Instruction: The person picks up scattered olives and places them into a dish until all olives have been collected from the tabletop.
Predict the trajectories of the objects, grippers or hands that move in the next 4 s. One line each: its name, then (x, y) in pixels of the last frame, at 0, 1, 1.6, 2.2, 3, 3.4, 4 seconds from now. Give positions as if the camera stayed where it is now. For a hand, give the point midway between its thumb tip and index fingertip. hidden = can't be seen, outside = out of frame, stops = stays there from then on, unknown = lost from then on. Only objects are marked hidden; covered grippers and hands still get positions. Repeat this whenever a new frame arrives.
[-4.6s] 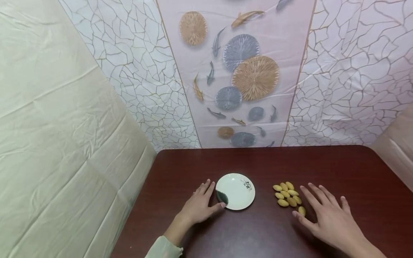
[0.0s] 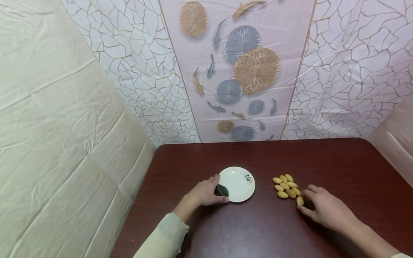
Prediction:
yellow-green olive: (300, 201) (288, 195) (278, 193) (269, 192) (263, 190) (261, 191) (258, 189)
right hand: (301, 202) (290, 196) (280, 195) (272, 194) (265, 191) (263, 191) (261, 190)

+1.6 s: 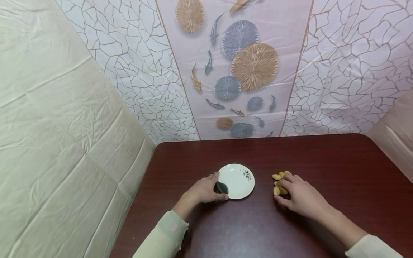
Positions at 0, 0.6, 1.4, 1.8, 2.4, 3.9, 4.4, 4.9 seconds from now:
yellow-green olive: (277, 191) (268, 189) (262, 188) (260, 188) (258, 187) (250, 185) stops
right hand: (279, 192) (271, 191) (264, 188) (263, 188) (260, 187) (253, 185) stops

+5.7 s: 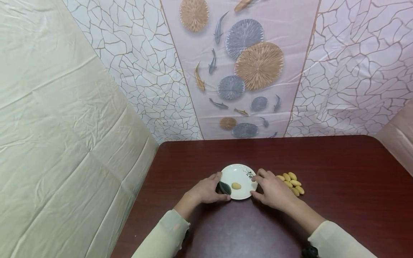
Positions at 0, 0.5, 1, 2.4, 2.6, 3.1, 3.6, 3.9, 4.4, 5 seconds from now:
right hand: (255, 187) (261, 186) (268, 188) (288, 191) (290, 192) (291, 193) (295, 195) stops

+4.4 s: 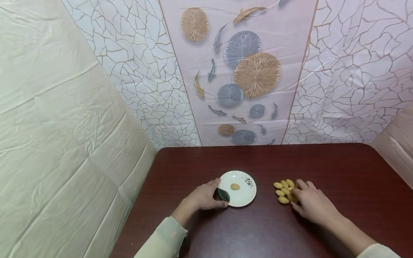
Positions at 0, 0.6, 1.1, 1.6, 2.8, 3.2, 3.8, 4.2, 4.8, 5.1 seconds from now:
yellow-green olive: (292, 199) (290, 197) (285, 196) (277, 195) (263, 193) (261, 192) (258, 193) (255, 194) (252, 194) (251, 195)
right hand: (295, 201) (293, 200) (287, 197) (280, 195) (265, 194) (264, 193) (260, 194) (258, 195) (255, 194) (254, 194)

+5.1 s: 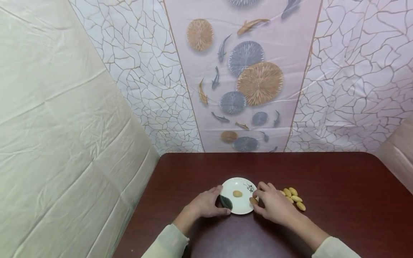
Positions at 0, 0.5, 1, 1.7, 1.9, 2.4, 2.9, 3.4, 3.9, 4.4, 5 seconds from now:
yellow-green olive: (254, 201) (251, 201) (249, 202) (247, 203) stops
right hand: (256, 201) (254, 201) (251, 202) (249, 203) (249, 204) (248, 203) (249, 202) (253, 203) (261, 202) (269, 202) (277, 204)

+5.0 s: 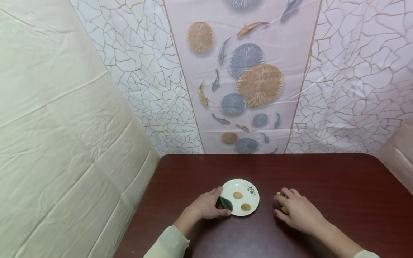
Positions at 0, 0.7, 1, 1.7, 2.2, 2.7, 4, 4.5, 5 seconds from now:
yellow-green olive: (302, 208) (302, 208) (302, 208) (302, 208) (301, 206) (301, 207) (291, 206) (288, 205) (284, 203)
right hand: (277, 205) (288, 204) (293, 205) (301, 208) (302, 207) (302, 208) (292, 206) (288, 206) (284, 204)

